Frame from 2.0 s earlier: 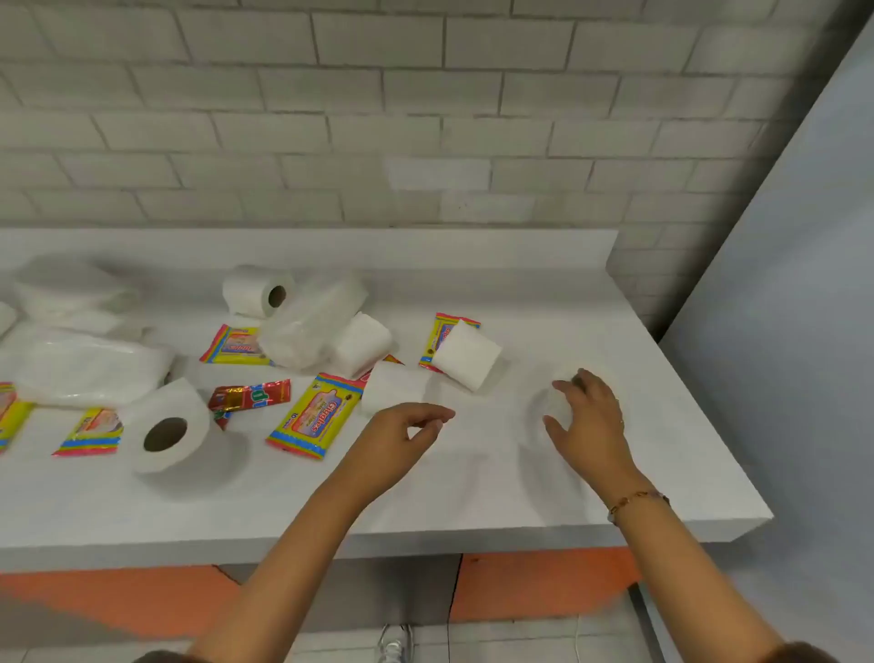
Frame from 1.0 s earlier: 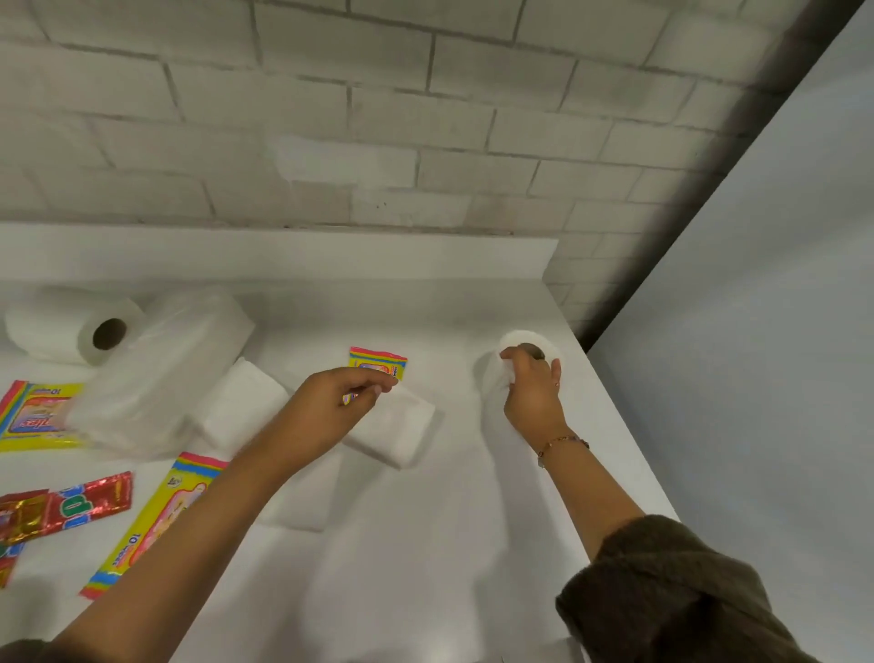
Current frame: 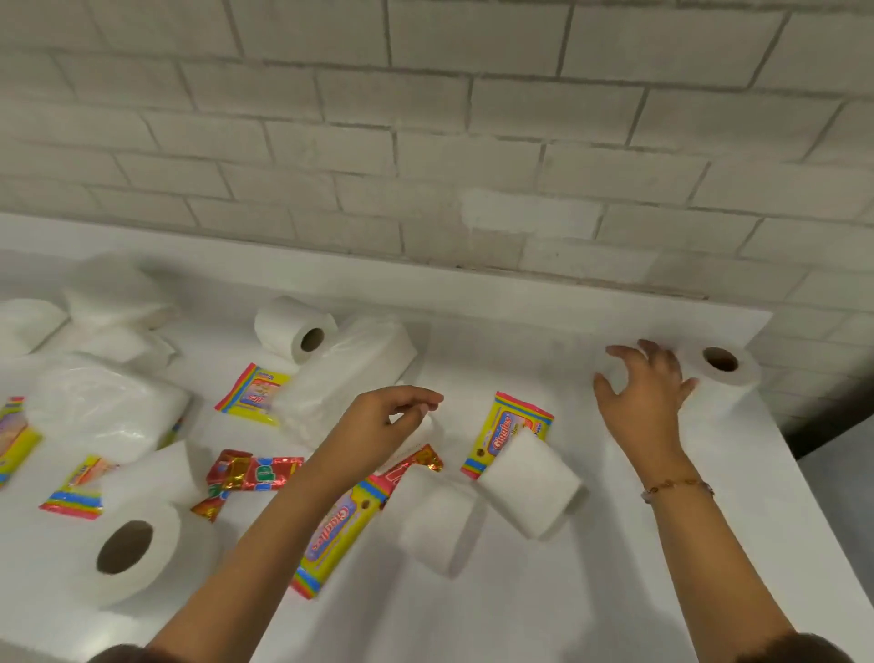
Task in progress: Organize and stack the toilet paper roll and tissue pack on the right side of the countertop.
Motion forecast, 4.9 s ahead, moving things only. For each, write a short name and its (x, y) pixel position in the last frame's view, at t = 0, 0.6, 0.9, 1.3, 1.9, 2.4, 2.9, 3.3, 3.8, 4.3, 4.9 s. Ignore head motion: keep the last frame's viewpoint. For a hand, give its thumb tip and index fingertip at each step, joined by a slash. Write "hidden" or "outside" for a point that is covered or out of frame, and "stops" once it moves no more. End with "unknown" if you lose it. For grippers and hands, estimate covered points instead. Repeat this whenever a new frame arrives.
white toilet paper roll: (143, 554) (143, 554) (143, 552) (151, 483) (93, 385) (267, 336) (546, 358) (597, 364) stops
white toilet paper roll: (295, 329) (295, 329) (295, 329) (295, 329) (267, 306) (428, 322) (699, 397) (799, 323) (731, 331) (744, 331) (744, 331)
left hand: (423, 406)/(446, 400) (169, 401)/(190, 391) (110, 549)/(164, 485) (112, 454)/(122, 431) (34, 368)/(39, 355) (227, 310)/(228, 297) (528, 324)/(530, 301) (598, 336)/(592, 322) (595, 339)/(574, 324) (564, 363)/(583, 358) (161, 487)/(173, 479)
right hand: (597, 378)/(606, 354) (333, 444)/(340, 424) (280, 434)/(287, 416) (237, 367)/(244, 350) (251, 315)/(262, 291) (401, 351)/(405, 314) (698, 424)/(721, 382) (815, 347)/(818, 301) (743, 342)/(727, 299) (695, 358)/(686, 332) (285, 480)/(263, 464)

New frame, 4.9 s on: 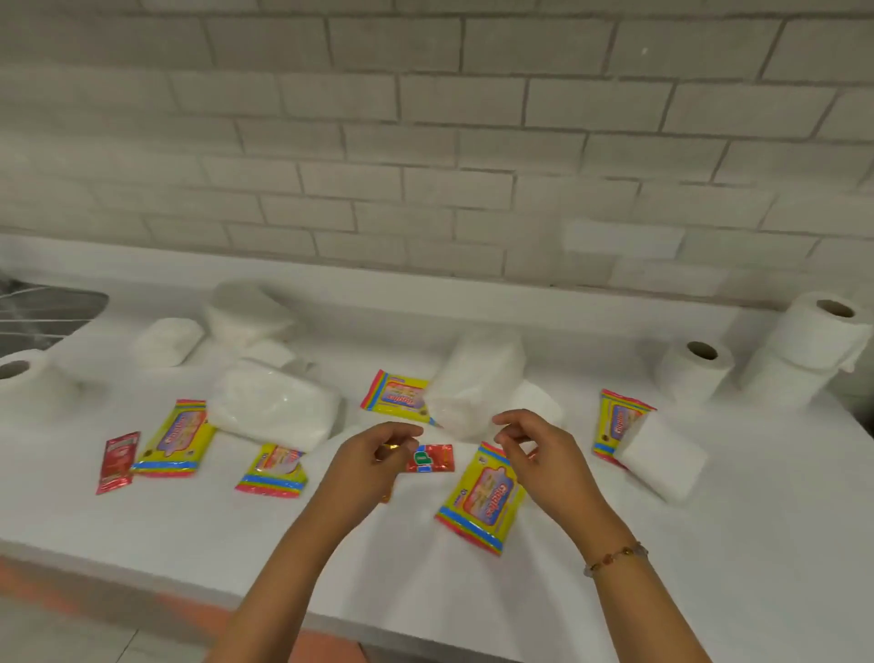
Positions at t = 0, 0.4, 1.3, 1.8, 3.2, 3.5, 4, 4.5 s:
white toilet paper roll: (33, 387) (33, 387) (33, 387) (33, 387) (187, 334) (317, 399) (511, 416) (688, 346)
plastic-wrapped tissue pack: (273, 403) (273, 403) (273, 403) (273, 403) (312, 401) (480, 503) (717, 551) outside
left hand: (413, 443)/(427, 434) (221, 472)/(230, 461) (107, 355)/(123, 345) (21, 405)/(14, 347) (154, 351)/(161, 284) (287, 426)/(296, 341) (515, 442)/(510, 357) (712, 358)/(699, 301)
right hand: (503, 439)/(488, 424) (344, 438)/(331, 429) (172, 378)/(159, 374) (104, 391)/(95, 387) (273, 424)/(285, 376) (442, 542)/(466, 481) (702, 596)/(734, 544) outside

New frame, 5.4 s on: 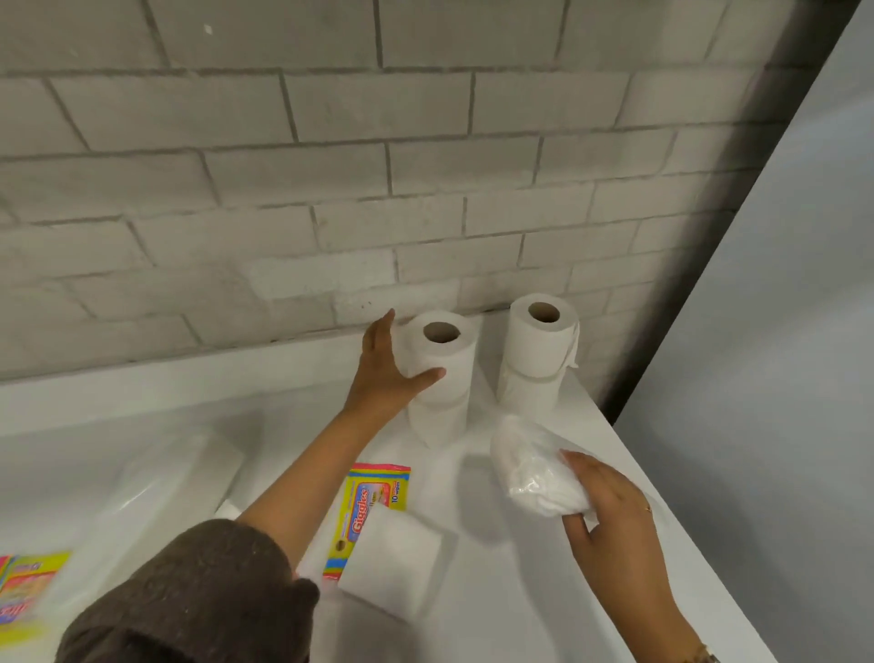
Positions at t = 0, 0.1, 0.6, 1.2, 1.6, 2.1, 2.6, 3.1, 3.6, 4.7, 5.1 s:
plastic-wrapped tissue pack: (546, 472) (523, 453) (275, 394) (328, 421) (348, 438) stops
plastic-wrapped tissue pack: (157, 513) (157, 513) (157, 513) (157, 513) (157, 513) (140, 529) (250, 410) (318, 403) (329, 406) stops
left hand: (442, 369)/(393, 311) (395, 385)/(370, 345) (139, 499)/(148, 472) (2, 557)/(15, 528) outside/(7, 560) outside outside (44, 511)/(59, 499) outside outside outside
right hand: (558, 509)/(558, 456) (531, 489)/(539, 439) (288, 426)/(271, 379) (287, 475)/(278, 424) (201, 476)/(226, 453) (97, 506)/(191, 450) (231, 402)/(233, 397) (287, 398)/(309, 418) (160, 498)/(157, 490) outside outside

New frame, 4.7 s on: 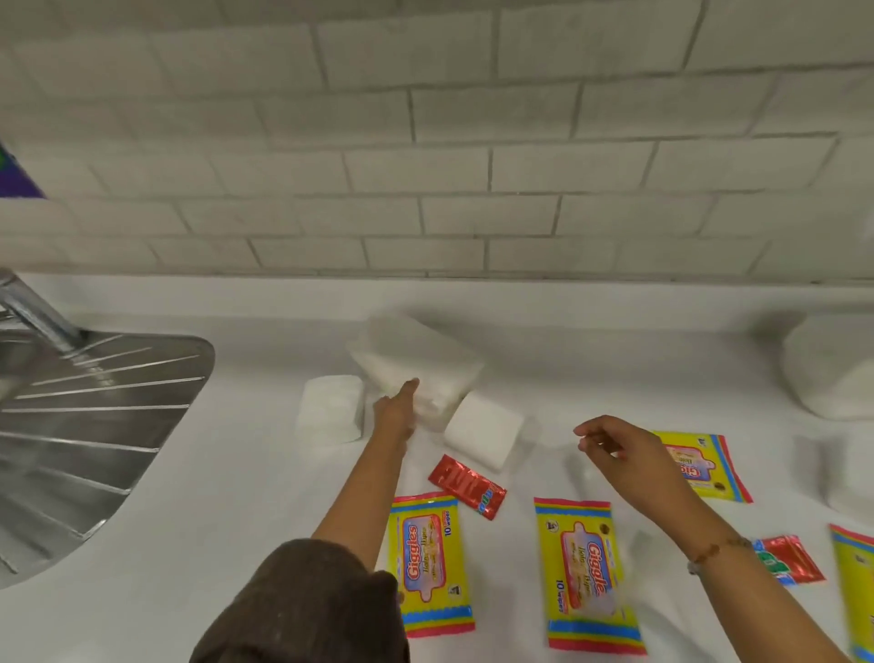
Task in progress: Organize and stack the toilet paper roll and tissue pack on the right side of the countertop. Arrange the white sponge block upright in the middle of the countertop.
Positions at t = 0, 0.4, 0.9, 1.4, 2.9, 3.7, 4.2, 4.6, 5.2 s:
plastic-wrapped tissue pack: (417, 364) (418, 360) (652, 267) outside outside stops
white sponge block: outside outside outside outside outside outside (760, 378) (730, 356) (735, 364)
white sponge block: (851, 474) (851, 474) (851, 474) (851, 474) (851, 474) (747, 437) (628, 358) (642, 350) (658, 370)
left hand: (418, 376)/(406, 397) (426, 347)/(418, 363) (648, 291)/(616, 232) outside outside (770, 447)/(712, 422) (652, 369)/(595, 344) (679, 376)/(627, 356) (740, 421)/(751, 414)
right hand: (584, 442)/(573, 436) (595, 438)/(584, 431) (814, 448)/(799, 435) outside outside outside (760, 386)/(779, 351) (723, 368)/(743, 336) (853, 449)/(870, 421)

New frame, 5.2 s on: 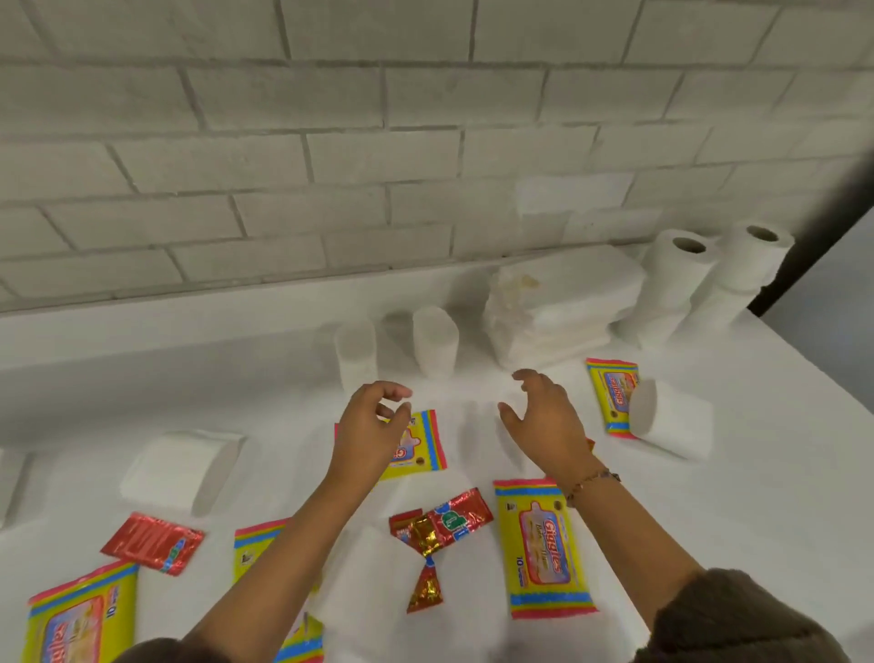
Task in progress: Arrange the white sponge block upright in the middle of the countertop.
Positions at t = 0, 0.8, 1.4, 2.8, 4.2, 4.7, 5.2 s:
white sponge block: (672, 418) (660, 410) (481, 437) (347, 307) stops
white sponge block: (362, 585) (373, 585) (382, 584) (275, 358) (280, 378) stops
white sponge block: (180, 473) (180, 473) (180, 473) (180, 473) (225, 298) (252, 319) (256, 318)
left hand: (404, 402)/(410, 394) (482, 460)/(495, 452) (373, 589)/(352, 525) (307, 369)/(244, 355) (233, 314)/(191, 271) (259, 342)/(203, 302) (164, 527)/(177, 515)
right hand: (501, 402)/(515, 374) (660, 443)/(662, 401) (473, 480)/(494, 422) (327, 329)/(365, 275) (371, 440)/(370, 427) (376, 438)/(372, 428) (257, 511)/(248, 511)

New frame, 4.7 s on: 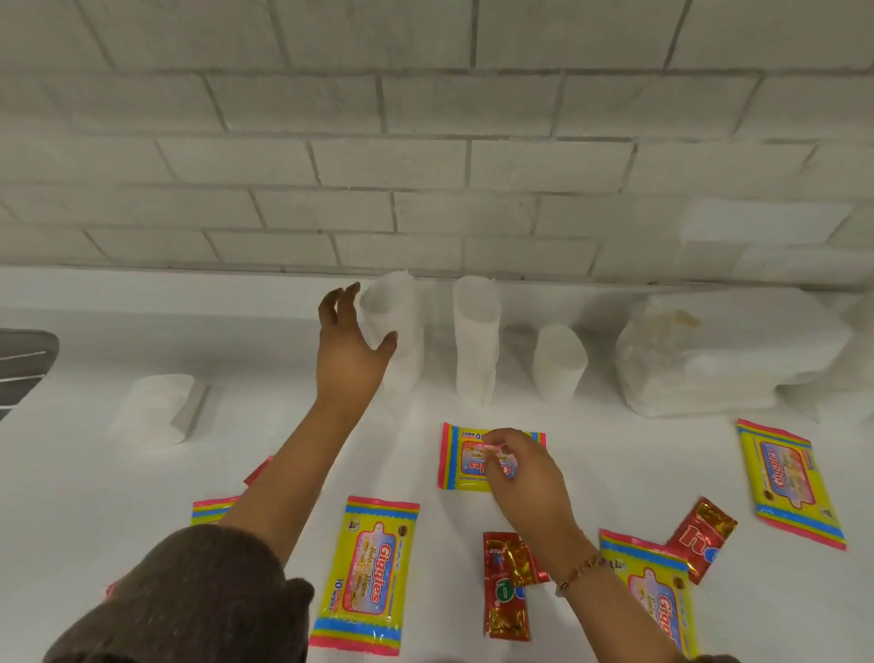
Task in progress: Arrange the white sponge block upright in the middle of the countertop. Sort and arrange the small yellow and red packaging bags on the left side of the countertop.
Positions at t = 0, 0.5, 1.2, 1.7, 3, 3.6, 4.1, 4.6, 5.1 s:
white sponge block: (158, 410) (158, 410) (145, 411) (203, 436) (572, 322) stops
yellow wipes packet: (489, 458) (489, 458) (489, 458) (489, 458) (489, 458) (489, 458) (454, 469) (376, 488) (381, 471)
yellow wipes packet: (367, 573) (367, 573) (367, 573) (367, 573) (367, 573) (367, 573) (346, 507) (305, 402) (311, 363)
left hand: (396, 333)/(357, 288) (297, 480)/(309, 473) (43, 505)/(54, 497) (105, 481)/(103, 477) (374, 456)/(386, 451) (379, 556)/(392, 531) (353, 568)/(369, 495) (327, 419)/(323, 405) (313, 384)/(324, 361)
right hand: (487, 449)/(484, 438) (370, 489)/(362, 486) (131, 416)/(188, 394) (186, 441)/(225, 413) (545, 349)/(607, 325) (443, 495)/(463, 459) (423, 517)/(426, 480) (353, 524)/(365, 490) (359, 555)/(356, 505)

